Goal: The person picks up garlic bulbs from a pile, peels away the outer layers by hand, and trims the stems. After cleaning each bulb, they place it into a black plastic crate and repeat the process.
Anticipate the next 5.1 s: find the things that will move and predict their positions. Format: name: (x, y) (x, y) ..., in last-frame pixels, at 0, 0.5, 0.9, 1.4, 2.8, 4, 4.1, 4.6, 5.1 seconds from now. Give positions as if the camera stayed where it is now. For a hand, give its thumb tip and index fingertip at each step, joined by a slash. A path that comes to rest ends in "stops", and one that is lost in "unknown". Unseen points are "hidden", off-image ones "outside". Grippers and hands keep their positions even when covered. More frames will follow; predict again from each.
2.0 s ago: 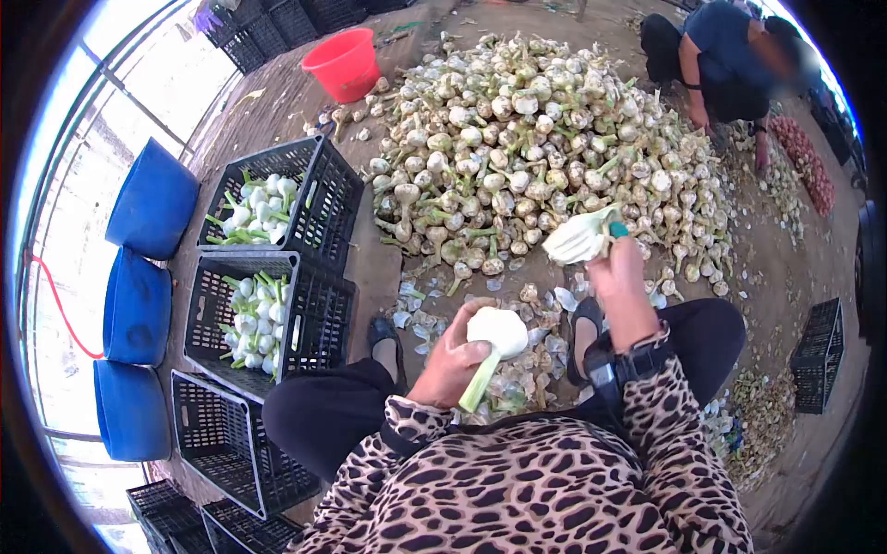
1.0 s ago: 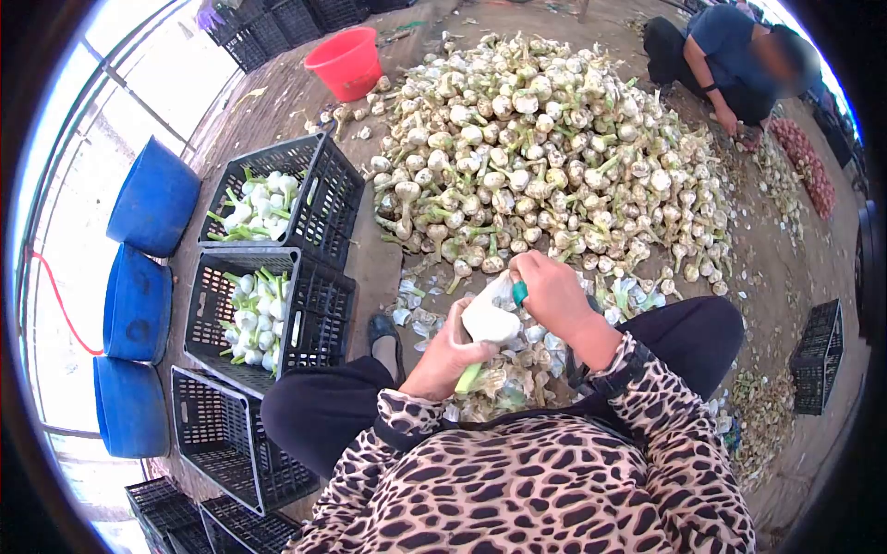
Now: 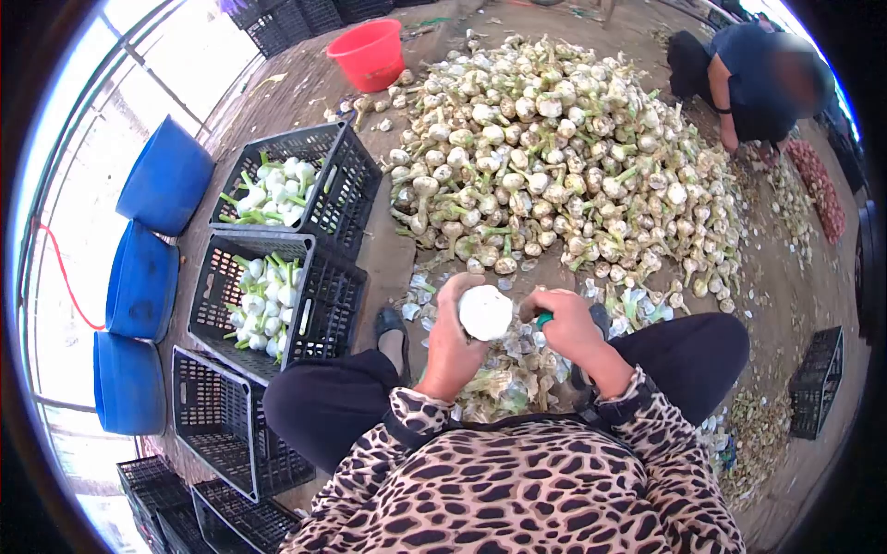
garlic bulb with green stem: (485, 312) (498, 293) (268, 161) hidden hidden hidden hidden hidden hidden
left hand: (489, 331)/(472, 279) (445, 318)/(425, 291) (408, 311)/(380, 294) (449, 295)/(431, 278) (501, 341)/(479, 290) (498, 334)/(503, 291) (493, 335)/(510, 297) (511, 326)/(483, 286) (514, 335)/(493, 289)
right hand: (549, 321)/(526, 299) (491, 291)/(479, 280) (402, 256)/(394, 246) (551, 203)/(550, 189) (503, 296)/(498, 304) (521, 288)/(516, 292) (517, 289)/(517, 297) (523, 288)/(518, 285) (522, 296)/(513, 292)

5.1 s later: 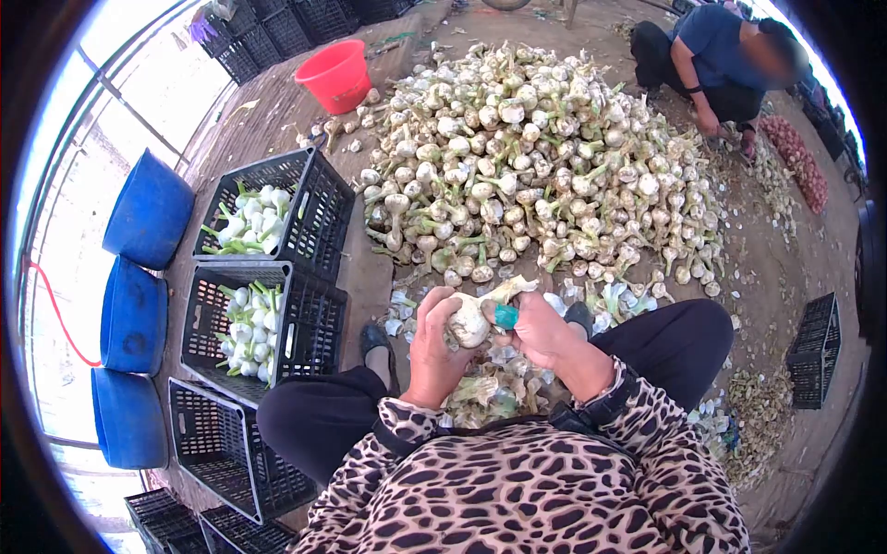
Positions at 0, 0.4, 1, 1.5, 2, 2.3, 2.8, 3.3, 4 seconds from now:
garlic bulb with green stem: (467, 321) (469, 315) (462, 319) (448, 316) (440, 314) (465, 332) (458, 318) stops
left hand: (484, 343)/(455, 300) (488, 340)/(462, 290) (452, 315)/(471, 298) (424, 320)/(445, 301) (420, 312)/(444, 298) (443, 323)/(465, 314) (439, 317)/(458, 302) (460, 342)/(445, 305) (461, 347)/(449, 303)
right hand: (485, 304)/(478, 301) (498, 314)/(490, 307) (501, 312)/(490, 297) (518, 325)/(515, 301) (481, 323)/(471, 306) (507, 293)/(502, 281) (499, 309)/(493, 298) (491, 328)/(481, 317) (474, 322)/(472, 304)

